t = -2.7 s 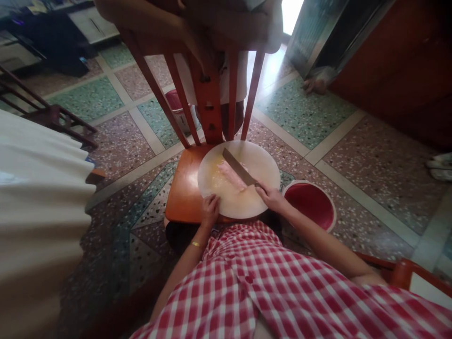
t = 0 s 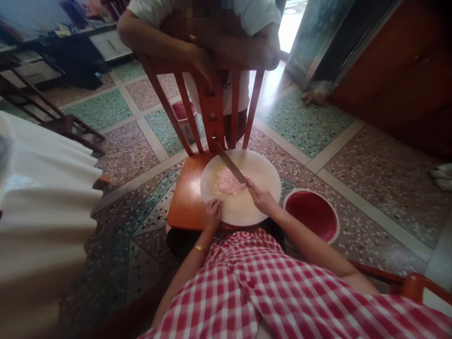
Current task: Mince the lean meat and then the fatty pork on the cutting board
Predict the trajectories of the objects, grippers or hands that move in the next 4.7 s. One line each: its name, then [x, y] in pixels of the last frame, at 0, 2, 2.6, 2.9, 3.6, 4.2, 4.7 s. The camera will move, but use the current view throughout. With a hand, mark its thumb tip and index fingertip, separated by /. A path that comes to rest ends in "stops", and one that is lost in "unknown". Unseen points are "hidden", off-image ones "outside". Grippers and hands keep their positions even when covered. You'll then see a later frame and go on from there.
steel cleaver with black handle: [235, 170] [250, 172] [250, 177] [243, 177] [237, 167] [246, 173] [228, 170]
right hand: [249, 191]/[245, 179] [262, 189]/[259, 180] [261, 189]/[258, 182] [259, 186]/[254, 179] [247, 167]/[244, 168] [268, 192]/[260, 180] [243, 195]/[238, 181]

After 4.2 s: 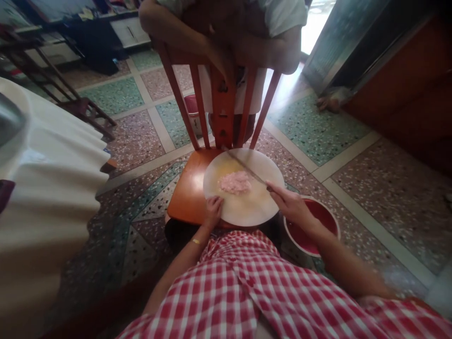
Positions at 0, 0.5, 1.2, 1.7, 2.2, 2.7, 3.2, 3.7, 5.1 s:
steel cleaver with black handle: [251, 172] [233, 168] [231, 177] [226, 181] [235, 188] [227, 180] [231, 196] [239, 179] [245, 178]
right hand: [272, 194]/[265, 181] [245, 194]/[242, 179] [243, 199]/[239, 185] [241, 202]/[237, 190] [244, 200]/[239, 189] [241, 204]/[236, 191] [243, 207]/[238, 196] [251, 196]/[248, 184] [254, 194]/[251, 181]

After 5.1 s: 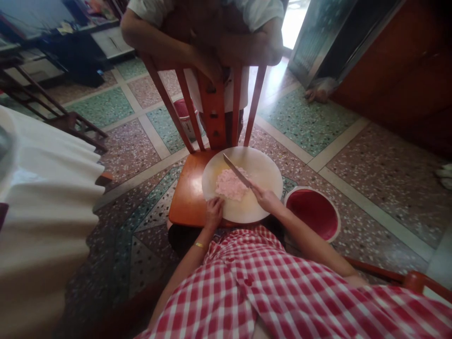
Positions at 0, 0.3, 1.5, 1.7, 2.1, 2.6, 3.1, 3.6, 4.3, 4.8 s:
steel cleaver with black handle: [241, 175] [240, 176] [246, 170] [245, 174] [246, 174] [250, 172] [258, 183] [242, 188] [238, 169] [253, 183]
right hand: [251, 190]/[246, 178] [251, 188]/[247, 177] [256, 184]/[252, 175] [256, 186]/[252, 176] [257, 186]/[252, 176] [262, 186]/[258, 180] [267, 195]/[263, 197] [262, 202]/[256, 194] [250, 168]/[247, 170] [278, 193]/[269, 186]

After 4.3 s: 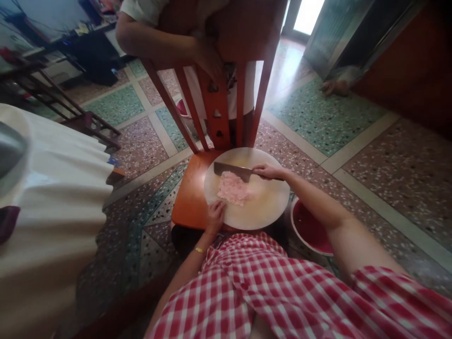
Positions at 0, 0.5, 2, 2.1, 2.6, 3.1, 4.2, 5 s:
steel cleaver with black handle: [242, 172] [255, 190] [238, 192] [239, 195] [238, 187] [230, 199] [245, 200] [250, 203]
left hand: [221, 209]/[225, 205] [222, 210]/[226, 205] [222, 210]/[226, 205] [222, 210]/[226, 205] [221, 211]/[225, 206] [208, 209]/[209, 204] [203, 212]/[202, 206] [206, 211]/[205, 206]
right hand: [254, 172]/[251, 174] [282, 204]/[273, 195] [255, 218]/[250, 201] [256, 218]/[250, 203] [257, 220]/[251, 203] [251, 223]/[245, 208] [264, 220]/[257, 206] [274, 225]/[266, 210]

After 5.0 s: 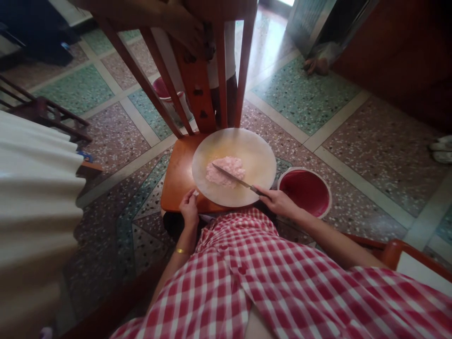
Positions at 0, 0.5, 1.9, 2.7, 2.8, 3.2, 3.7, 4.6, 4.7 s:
steel cleaver with black handle: [239, 180] [239, 161] [247, 147] [250, 159] [249, 162] [243, 159] [233, 158] [231, 176] [230, 164]
right hand: [262, 197]/[254, 185] [261, 189]/[256, 175] [263, 175]/[261, 162] [263, 178]/[260, 166] [262, 179]/[258, 167] [258, 182]/[253, 169] [253, 186]/[248, 173] [249, 193]/[243, 182] [251, 190]/[245, 177]

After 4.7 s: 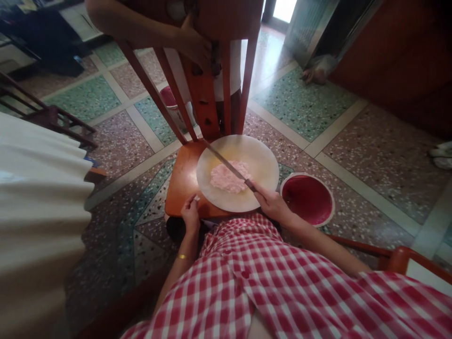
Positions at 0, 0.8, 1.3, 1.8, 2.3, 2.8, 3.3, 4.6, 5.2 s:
steel cleaver with black handle: [234, 170] [240, 169] [243, 167] [246, 167] [248, 160] [250, 175] [252, 161] hidden hidden
left hand: [197, 200]/[195, 195] [197, 199]/[195, 195] [195, 199]/[194, 195] [197, 198]/[197, 193] [197, 198]/[196, 193] [198, 198]/[196, 193] [197, 198]/[196, 193] outside outside

